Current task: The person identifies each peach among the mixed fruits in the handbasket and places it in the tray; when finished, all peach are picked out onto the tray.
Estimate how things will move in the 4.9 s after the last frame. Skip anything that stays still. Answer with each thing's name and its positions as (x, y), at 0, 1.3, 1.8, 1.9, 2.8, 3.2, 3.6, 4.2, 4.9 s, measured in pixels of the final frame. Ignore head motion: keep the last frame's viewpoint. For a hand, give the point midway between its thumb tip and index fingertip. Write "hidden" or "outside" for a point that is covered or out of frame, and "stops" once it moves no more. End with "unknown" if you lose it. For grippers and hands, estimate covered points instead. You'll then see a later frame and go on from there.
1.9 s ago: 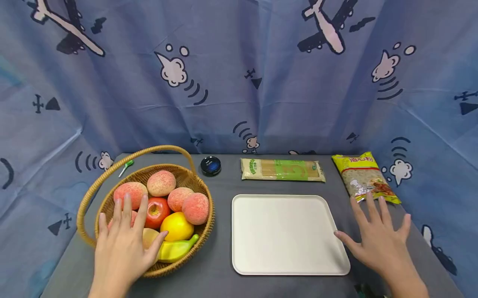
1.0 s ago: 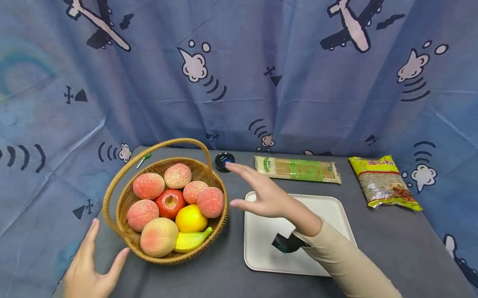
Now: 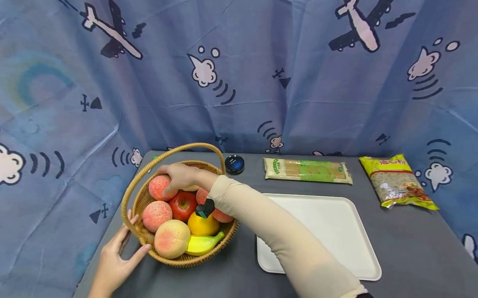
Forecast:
reddish pink peach: (161, 188) (222, 190) (273, 198) (276, 198) (276, 204) stops
right hand: (168, 184) (231, 187) (282, 196) (284, 197) (285, 203) (274, 193) (239, 196) (228, 203) (227, 207)

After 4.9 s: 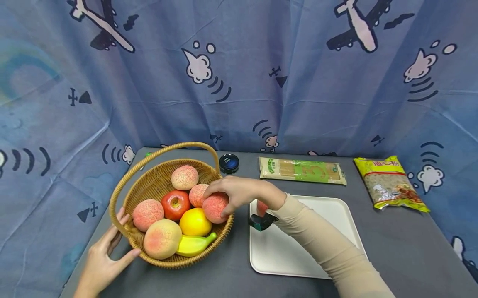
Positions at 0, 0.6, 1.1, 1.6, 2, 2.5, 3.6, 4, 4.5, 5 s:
pink speckled peach: (216, 207) (216, 199) (258, 191) (303, 200) (307, 207) (304, 206) stops
right hand: (221, 207) (223, 197) (267, 188) (310, 197) (313, 202) (310, 202) (310, 198) (292, 188) (226, 186) (184, 167)

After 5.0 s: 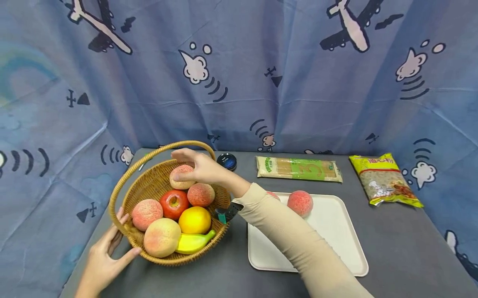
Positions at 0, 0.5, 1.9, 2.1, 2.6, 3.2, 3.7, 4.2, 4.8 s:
pale speckled peach: (181, 176) (181, 177) (179, 179) (176, 178) (175, 180) (250, 176) (321, 187) (334, 202) (334, 203)
right hand: (182, 166) (186, 170) (186, 176) (182, 176) (185, 177) (260, 175) (331, 186) (343, 199) (343, 201)

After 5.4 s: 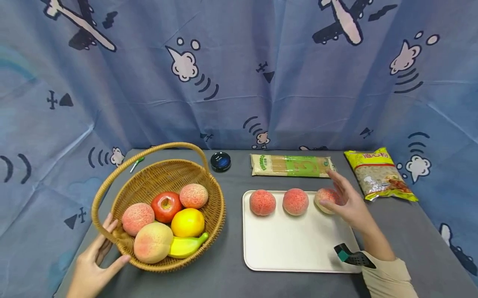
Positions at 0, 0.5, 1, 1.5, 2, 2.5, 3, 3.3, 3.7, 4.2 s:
pink speckled peach: (138, 219) (138, 219) (138, 219) (138, 219) (137, 218) (137, 218) (137, 211) (135, 203) (159, 196) (219, 201)
right hand: (331, 186) (265, 186) (190, 184) (152, 197) (145, 211) (145, 214) (143, 209) (143, 200) (171, 191) (233, 198)

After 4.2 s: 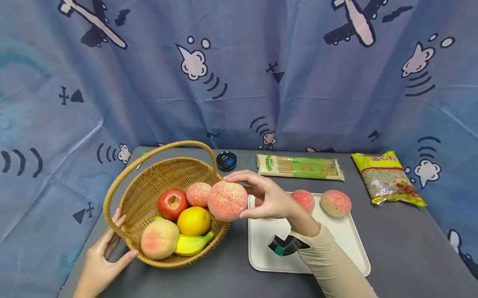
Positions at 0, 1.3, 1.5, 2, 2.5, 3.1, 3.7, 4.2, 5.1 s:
pink speckled peach: (227, 200) (271, 239) stops
right hand: (241, 198) (281, 234) (283, 233) (283, 233) (274, 220) (219, 191) (199, 185) (200, 190) (204, 194)

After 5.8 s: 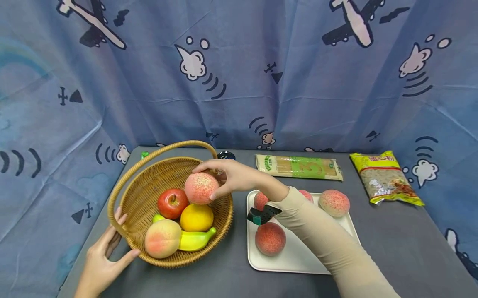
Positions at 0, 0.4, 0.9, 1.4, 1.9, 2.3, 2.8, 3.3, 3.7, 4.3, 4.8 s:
pink speckled peach: (202, 188) (247, 196) (302, 223) (308, 238) (308, 240) (307, 244) stops
right hand: (210, 186) (258, 193) (313, 220) (318, 233) (315, 235) (316, 231) (275, 219) (201, 229) (172, 236) stops

